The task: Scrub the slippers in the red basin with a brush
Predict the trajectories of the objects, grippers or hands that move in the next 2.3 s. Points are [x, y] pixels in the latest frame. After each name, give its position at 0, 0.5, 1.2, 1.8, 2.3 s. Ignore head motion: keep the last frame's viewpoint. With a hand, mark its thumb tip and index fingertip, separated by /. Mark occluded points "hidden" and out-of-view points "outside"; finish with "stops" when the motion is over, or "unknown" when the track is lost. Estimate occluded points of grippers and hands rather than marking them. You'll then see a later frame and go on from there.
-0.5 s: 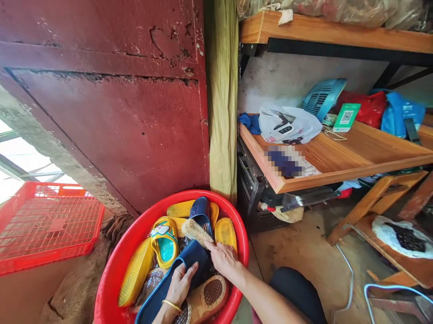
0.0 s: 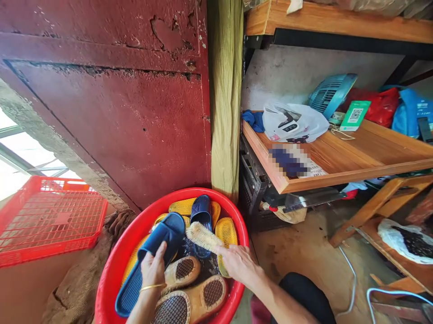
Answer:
scrub brush with blue handle: [206, 238] [200, 223] [190, 255] [190, 275] [190, 249]
dark blue slipper: [152, 261] [163, 244] [181, 241] [177, 237] hidden
left hand: [169, 241]/[169, 237] [172, 239]/[171, 236] [185, 263]/[179, 262] [181, 275]/[182, 257] unknown
right hand: [227, 257]/[216, 247] [214, 247]/[210, 227] [203, 280]/[194, 265] [208, 294]/[201, 299] [205, 274]/[195, 262]

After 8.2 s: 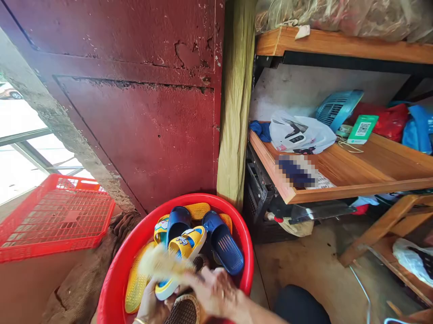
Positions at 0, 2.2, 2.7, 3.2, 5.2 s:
scrub brush with blue handle: [166, 266] [221, 221] [228, 231] [223, 234] [202, 248]
dark blue slipper: [223, 242] [223, 242] [223, 242] [223, 242] [195, 259]
yellow cartoon slipper with blue insole: [181, 258] [152, 253] [143, 258] stops
left hand: [171, 274]/[172, 270] [147, 260]/[135, 254] [215, 270]/[211, 265] [217, 261]/[210, 258] [174, 274]/[174, 268]
right hand: [199, 285]/[188, 268] [233, 243]/[229, 227] [237, 254]/[232, 237] [229, 258]/[225, 242] [232, 263]/[218, 256]

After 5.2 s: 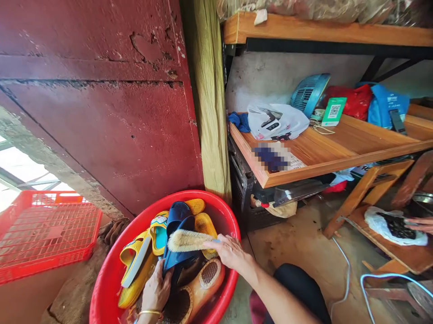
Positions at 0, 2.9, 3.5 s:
scrub brush with blue handle: [191, 241] [205, 237] [185, 241]
dark blue slipper: [181, 251] [154, 269] [166, 281]
left hand: [167, 269]/[167, 263] [158, 264]/[163, 251] [166, 262]/[168, 253]
right hand: [221, 250]/[208, 246] [209, 255]/[205, 240] [208, 260]/[195, 246]

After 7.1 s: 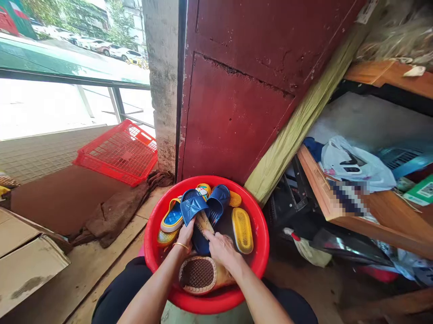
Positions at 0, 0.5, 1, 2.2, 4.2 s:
scrub brush with blue handle: [205, 225] [206, 228] [229, 257] [244, 217] [220, 220]
dark blue slipper: [196, 217] [196, 216] [200, 215] [196, 205] [194, 204]
yellow cartoon slipper with teal insole: [203, 191] [203, 191] [203, 191] hidden [212, 219]
left hand: [195, 215]/[195, 216] [197, 216]/[199, 217] [201, 217]/[198, 213] [194, 225]/[196, 212] [212, 229]/[210, 220]
right hand: [215, 245]/[206, 233] [215, 252]/[208, 237] [251, 280]/[239, 265] [240, 232]/[243, 228] [230, 242]/[225, 227]

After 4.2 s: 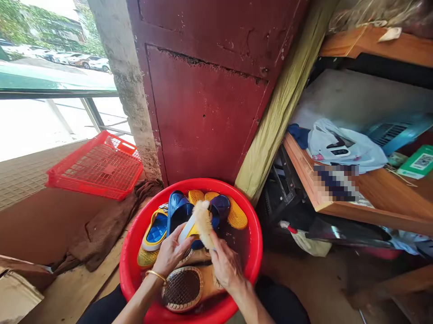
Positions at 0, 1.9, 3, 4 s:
scrub brush with blue handle: [205, 226] [201, 240] [246, 234] [225, 247]
tan slipper with brown tread: [193, 287] [193, 287] [193, 287] [208, 286]
tan slipper with brown tread: [194, 257] [194, 257] [214, 244] [221, 236]
left hand: [194, 238]/[194, 227] [190, 239]/[188, 231] [202, 257]/[202, 242] [205, 243]/[204, 235]
right hand: [217, 249]/[212, 232] [210, 272]/[203, 253] [241, 238]/[246, 224] [221, 260]/[224, 235]

